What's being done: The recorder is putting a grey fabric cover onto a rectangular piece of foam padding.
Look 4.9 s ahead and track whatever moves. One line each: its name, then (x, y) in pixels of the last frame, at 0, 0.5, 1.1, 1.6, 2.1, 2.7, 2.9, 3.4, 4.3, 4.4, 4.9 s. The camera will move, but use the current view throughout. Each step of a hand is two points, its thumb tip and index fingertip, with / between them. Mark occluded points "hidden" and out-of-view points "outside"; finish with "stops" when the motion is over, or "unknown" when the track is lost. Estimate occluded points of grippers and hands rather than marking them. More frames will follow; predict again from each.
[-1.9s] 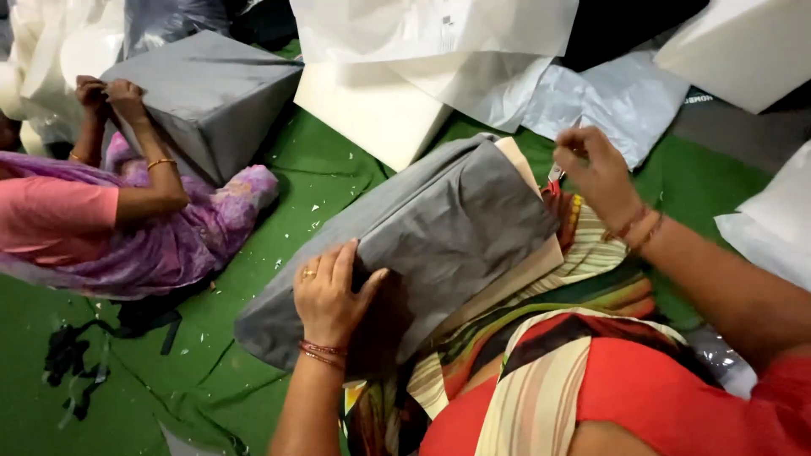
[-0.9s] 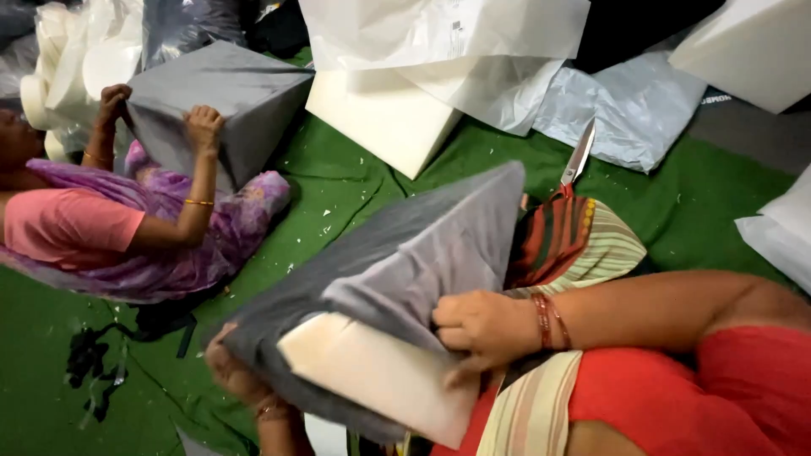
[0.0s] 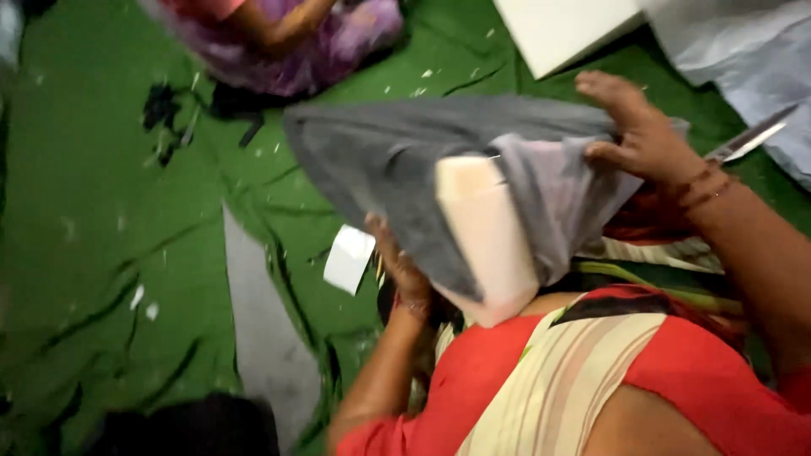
grey fabric cover: (463, 177) (441, 98) (485, 169) (478, 165) (475, 151) (482, 146) (484, 152) (489, 159) (480, 155) (483, 153) (484, 161)
cream foam wedge: (488, 234) (489, 160) (507, 203) (532, 212) (555, 194) (542, 201) (536, 202) (551, 228) stops
left hand: (403, 250)/(385, 221) (388, 146)/(378, 96) (491, 151)/(470, 96) (527, 182)/(515, 153) (559, 189)/(549, 171) (542, 230)/(525, 206) (520, 219)/(500, 203) (531, 237)/(520, 233) (504, 185)/(508, 174) (507, 189)/(505, 182) (496, 196)/(477, 136)
right hand: (587, 149)/(579, 108) (623, 36)/(609, 19) (542, 173)/(576, 135) (558, 196)/(571, 162) (582, 172)/(590, 175) (578, 212)/(565, 205) (558, 207)/(560, 199) (563, 189)/(569, 183) (563, 197)/(587, 204) (569, 201)/(589, 209) (559, 207)/(538, 193)

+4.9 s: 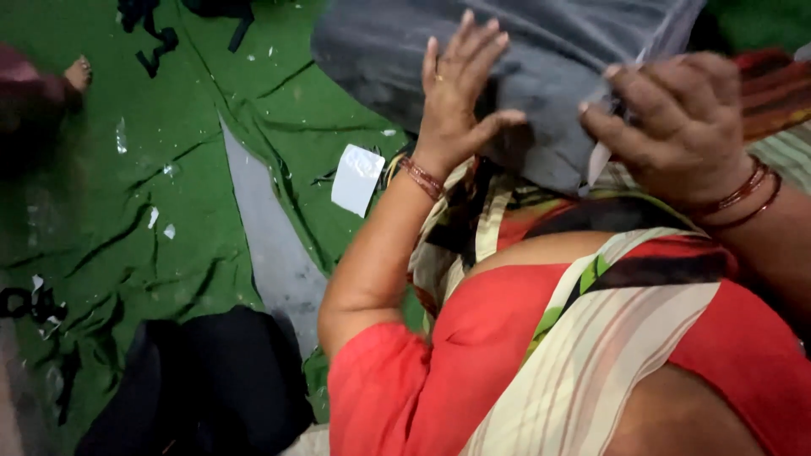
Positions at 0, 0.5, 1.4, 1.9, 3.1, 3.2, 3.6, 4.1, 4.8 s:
grey fabric cover: (513, 70) (530, 70) (517, 71) (541, 76) (558, 69) (551, 70) (547, 65) (525, 70) (488, 52)
left hand: (525, 117)/(504, 35) (519, 131)/(534, 70) (650, 112)/(671, 85) (533, 93)/(556, 72) (539, 187)/(558, 166) (530, 190)/(547, 173) (491, 149)/(493, 121) (470, 136)/(472, 123) (375, 80)/(332, 76)
right hand: (611, 127)/(586, 111) (583, 203)/(558, 185) (693, 104)/(678, 84) (742, 54)/(722, 39) (575, 192)/(578, 186) (575, 204)/(559, 182) (580, 203)/(574, 192) (534, 202)/(533, 169) (509, 116)/(499, 103)

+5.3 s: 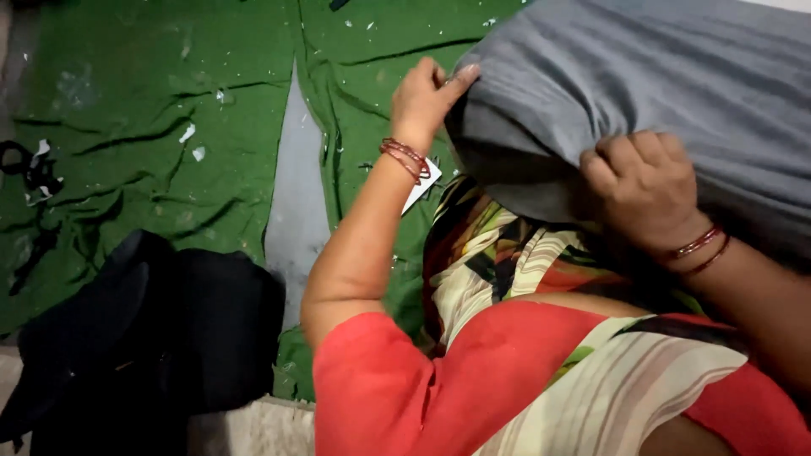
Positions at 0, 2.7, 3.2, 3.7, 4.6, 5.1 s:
grey fabric cover: (640, 114) outside (713, 77) (723, 85) (672, 66) (670, 128)
cream foam wedge: hidden outside (778, 204) (753, 204) (637, 180) outside
left hand: (473, 70)/(434, 81) outside outside outside (538, 48)/(527, 5) (496, 105)/(485, 60)
right hand: (598, 173)/(588, 157) outside unknown

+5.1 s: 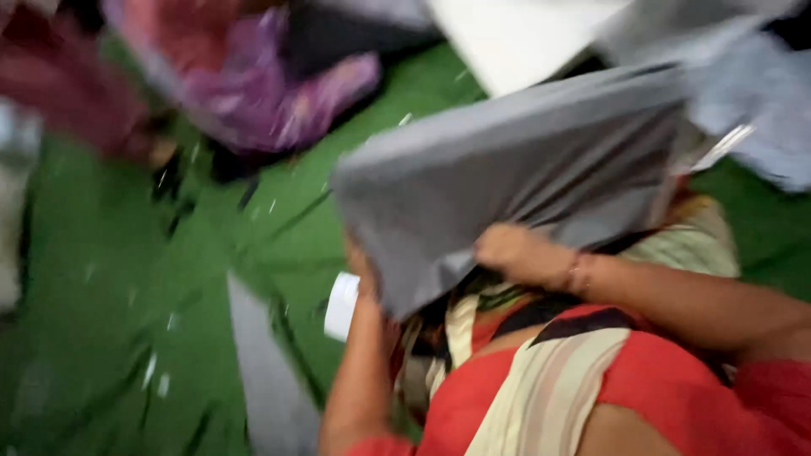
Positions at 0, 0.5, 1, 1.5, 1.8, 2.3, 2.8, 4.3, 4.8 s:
grey fabric cover: (507, 184) (488, 186) (477, 187) (467, 181) (460, 166) (450, 122) (482, 144) (471, 97) (441, 115)
cream foam wedge: (661, 196) (635, 162) (608, 181) (577, 170) (510, 162) (448, 171) (484, 205) (461, 219) (443, 241)
left hand: (385, 219)/(363, 194) (364, 214)/(348, 185) (449, 195)/(416, 168) (410, 196)/(378, 180) (320, 205)/(329, 216) (326, 172)/(315, 145) (425, 175)/(416, 142) (469, 128)/(467, 121) (479, 124)/(489, 93)
right hand: (496, 263)/(488, 255) (482, 275)/(485, 269) (662, 165)/(665, 155) (585, 157)/(570, 133) (574, 124)/(560, 93) (527, 132)/(533, 82) (532, 169)/(535, 120) (528, 138)/(505, 136) (526, 188)/(509, 193)

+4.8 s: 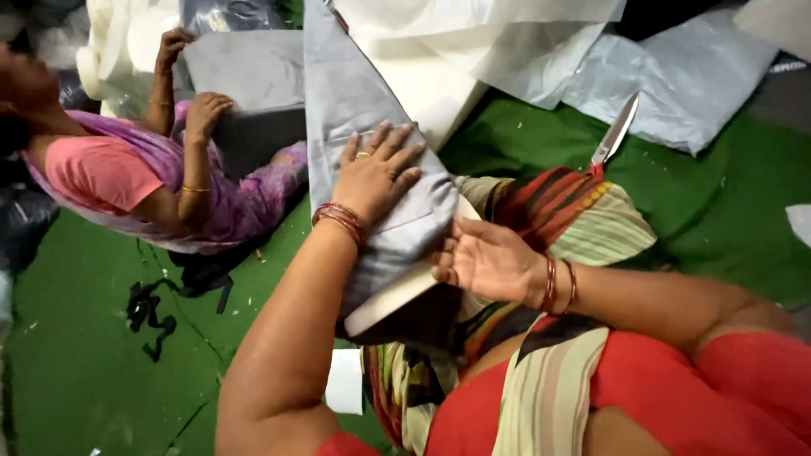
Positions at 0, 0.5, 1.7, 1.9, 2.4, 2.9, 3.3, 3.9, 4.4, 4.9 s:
grey fabric cover: (374, 177) (376, 162) (332, 174) (329, 177) (339, 178) (334, 185) (330, 180) (339, 179) (343, 185) (347, 214)
cream foam wedge: (405, 289) (404, 251) (391, 247) (384, 257) (385, 254) (383, 256) (390, 261) (400, 261) (397, 252) (370, 264)
left hand: (414, 175)/(416, 146) (402, 211)/(403, 190) (382, 192)/(384, 184) (353, 198)/(362, 191) (328, 214)/(337, 199) (382, 180)/(376, 181) (386, 188)/(382, 188) (415, 227)/(393, 199) (426, 221)/(389, 182) (398, 205)/(389, 172)
right hand: (463, 223)/(449, 232) (462, 188)/(439, 198) (423, 239)/(408, 216) (415, 242)/(400, 226) (416, 235)/(397, 217) (411, 250)/(394, 220) (401, 233)/(383, 208) (421, 216)/(406, 204) (440, 193)/(428, 183) (444, 212)/(439, 207)

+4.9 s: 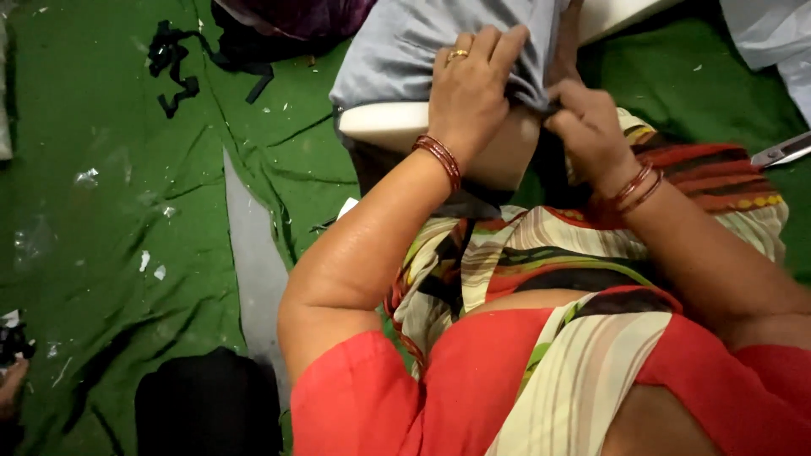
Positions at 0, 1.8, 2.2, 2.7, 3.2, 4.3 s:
grey fabric cover: (437, 63) (541, 76) (553, 72) (558, 81) (560, 83) (587, 120)
cream foam wedge: (437, 139) (604, 107) (620, 107) (611, 109) hidden (464, 253)
left hand: (506, 80)/(523, 27) (527, 103)/(511, 96) (578, 121)/(557, 121) (593, 141)/(572, 143) (608, 162)/(588, 158) (561, 49)/(536, 54)
right hand: (555, 113)/(550, 104) (621, 101)/(626, 32) (609, 97)/(626, 49) (598, 101)/(617, 57) (625, 57)/(610, 54) (487, 248)/(501, 229)

